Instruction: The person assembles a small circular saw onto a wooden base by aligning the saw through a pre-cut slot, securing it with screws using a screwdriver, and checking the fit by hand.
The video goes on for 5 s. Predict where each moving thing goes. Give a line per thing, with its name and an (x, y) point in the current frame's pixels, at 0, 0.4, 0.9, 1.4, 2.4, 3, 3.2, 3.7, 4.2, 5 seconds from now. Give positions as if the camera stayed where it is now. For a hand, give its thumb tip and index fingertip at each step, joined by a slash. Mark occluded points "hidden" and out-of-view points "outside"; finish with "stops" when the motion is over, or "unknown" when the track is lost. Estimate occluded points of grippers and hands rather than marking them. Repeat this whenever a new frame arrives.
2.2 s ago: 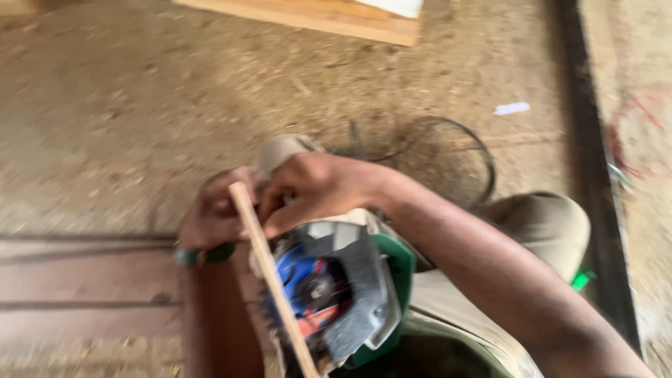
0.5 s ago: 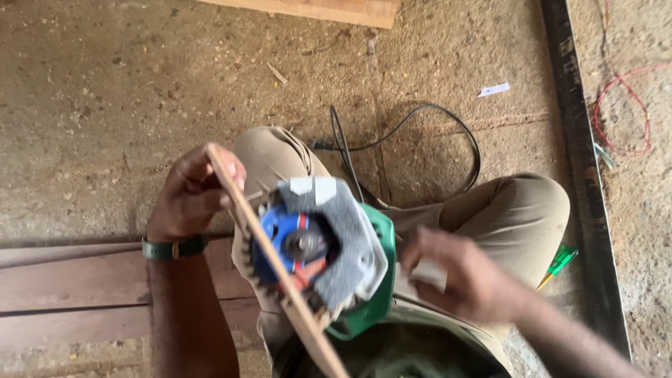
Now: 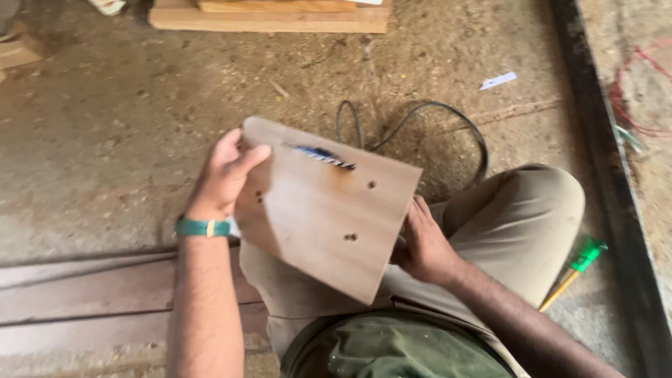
green circular saw with wooden base plate: (320, 210) (344, 198) (411, 159) (437, 144) (430, 136) stops
left hand: (264, 150)/(266, 131) (309, 135)/(307, 131) (356, 103)/(344, 94) (380, 136)/(367, 121) (271, 128)/(269, 121) (278, 112)/(274, 113) (309, 113)/(309, 114) (416, 210)/(417, 199) (421, 209)/(421, 197) (423, 207)/(427, 203)
right hand: (384, 248)/(386, 199) (386, 228)/(382, 205) (418, 197)/(428, 184) (450, 166)/(459, 155) (438, 168)/(440, 165) (432, 173)/(436, 166) (435, 188)/(450, 177) (436, 209)/(423, 217) (430, 206)/(422, 220) (434, 210)/(425, 216)

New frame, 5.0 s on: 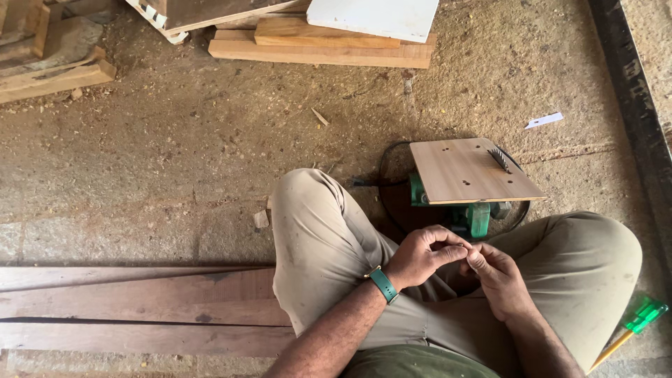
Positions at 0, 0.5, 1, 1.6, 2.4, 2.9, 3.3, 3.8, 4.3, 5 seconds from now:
green circular saw with wooden base plate: (470, 175) (470, 175) (470, 175) (470, 175) (470, 175) (470, 175) (470, 175) (470, 175) (467, 182) (383, 206)
small metal screw: (468, 249) (467, 248) (464, 252) (462, 254) (462, 255) (462, 259) (483, 256) (511, 252) (539, 248) hidden
left hand: (464, 253)/(467, 248) (463, 248)/(465, 245) (460, 253)/(462, 250) (461, 254)/(461, 252) (460, 255)/(465, 254) (459, 258)/(456, 259) (460, 252)/(459, 247) (486, 246)/(461, 223) (495, 210)/(480, 211) (371, 262)/(375, 231)
right hand: (474, 254)/(463, 258) (472, 251)/(459, 258) (470, 257)/(457, 259) (468, 260)/(453, 264) (467, 260)/(451, 262) (456, 270)/(455, 273) (478, 260)/(469, 258) (521, 250)/(514, 252) (551, 243)/(542, 246) (546, 243)/(540, 247)

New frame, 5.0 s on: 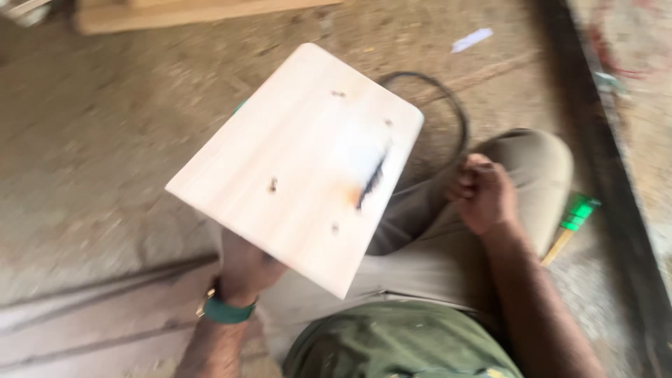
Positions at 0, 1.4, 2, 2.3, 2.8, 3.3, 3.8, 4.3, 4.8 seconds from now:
green circular saw with wooden base plate: (302, 168) (232, 282) (237, 275) (239, 277) (238, 280) (236, 286) (246, 285) (239, 290) (236, 301)
small metal screw: hidden hidden (262, 318) (259, 319) (250, 338) (245, 354) (247, 354) (248, 354) hidden
left hand: (303, 230)/(299, 197) outside/(164, 367) outside/(230, 364) outside/(229, 355) outside/(220, 349) outside/(226, 346) (230, 352)/(229, 336) (256, 373)/(201, 376) outside/(248, 360)
right hand: (480, 166)/(475, 170) (280, 309)/(273, 310) (275, 312)/(271, 315) (275, 314)/(270, 317) (273, 335)/(262, 334) (266, 354)/(254, 345) (274, 362)/(267, 348) (293, 374)/(255, 353) (335, 318)/(324, 279)

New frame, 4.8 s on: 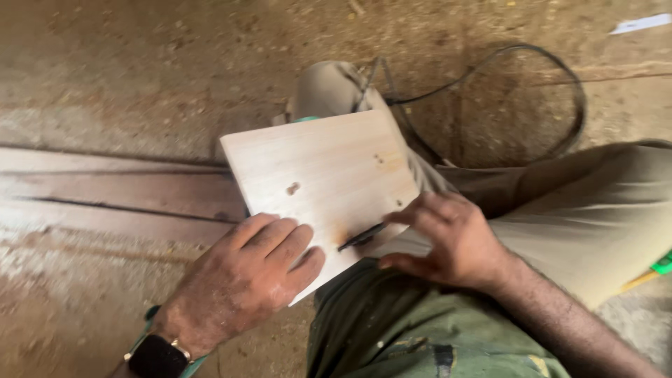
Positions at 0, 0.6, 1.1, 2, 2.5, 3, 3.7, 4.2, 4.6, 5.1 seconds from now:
green circular saw with wooden base plate: (320, 194) (314, 191) (388, 149) (401, 105) (401, 112) (389, 113) stops
left hand: (295, 272)/(310, 253) (310, 263)/(316, 245) (326, 198)/(337, 172) (390, 117)/(396, 94) (391, 128)/(402, 103) (387, 135)/(396, 104) (389, 138)/(396, 105) (387, 135)/(396, 106) (387, 144)/(395, 98) (386, 141)/(391, 102)
right hand: (392, 254)/(395, 213) (418, 193)/(414, 198) (385, 35)/(384, 59) (477, 126)/(475, 115) (416, 160)/(415, 149) (402, 154)/(405, 133) (394, 144)/(403, 137) (392, 147)/(402, 135) stops

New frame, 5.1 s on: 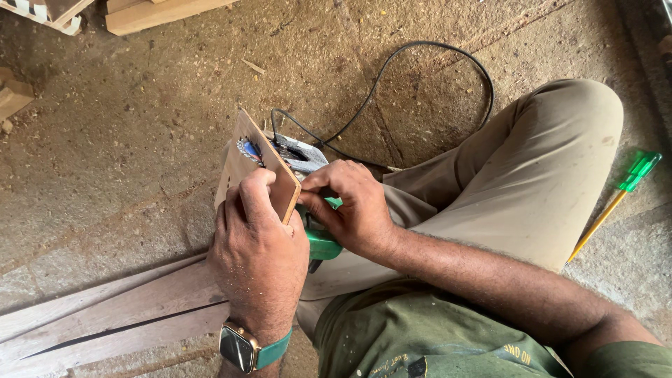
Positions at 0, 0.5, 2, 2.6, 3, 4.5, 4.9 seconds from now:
green circular saw with wooden base plate: (273, 182) (275, 183) (272, 182) (272, 183) (274, 184) (282, 188) (288, 185)
left hand: (286, 201)/(265, 174) (287, 201)/(266, 174) (285, 201)/(262, 174) (285, 203)/(264, 177) (285, 201)/(265, 174) (281, 218)/(272, 188) (280, 219)/(272, 192)
right hand: (301, 201)/(307, 189) (302, 202)/(306, 184) (320, 206)/(304, 187) (320, 207)/(305, 185) (323, 209)/(305, 190) (312, 210)/(307, 182) (315, 221)/(301, 192)

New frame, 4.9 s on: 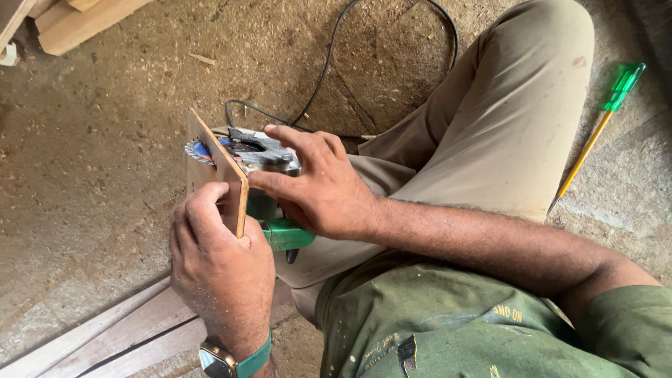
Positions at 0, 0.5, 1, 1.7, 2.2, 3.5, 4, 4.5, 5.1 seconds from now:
left hand: (238, 213)/(218, 187) (238, 211)/(218, 188) (236, 211)/(218, 188) (238, 212)/(216, 189) (237, 211)/(218, 189) (226, 214)/(213, 202) stops
right hand: (280, 206)/(255, 180) (280, 199)/(254, 174) (280, 197)/(255, 173) (274, 204)/(253, 175) (276, 206)/(251, 184) (261, 213)/(240, 182) (263, 213)/(243, 179) (266, 206)/(237, 181) (272, 209)/(242, 188)

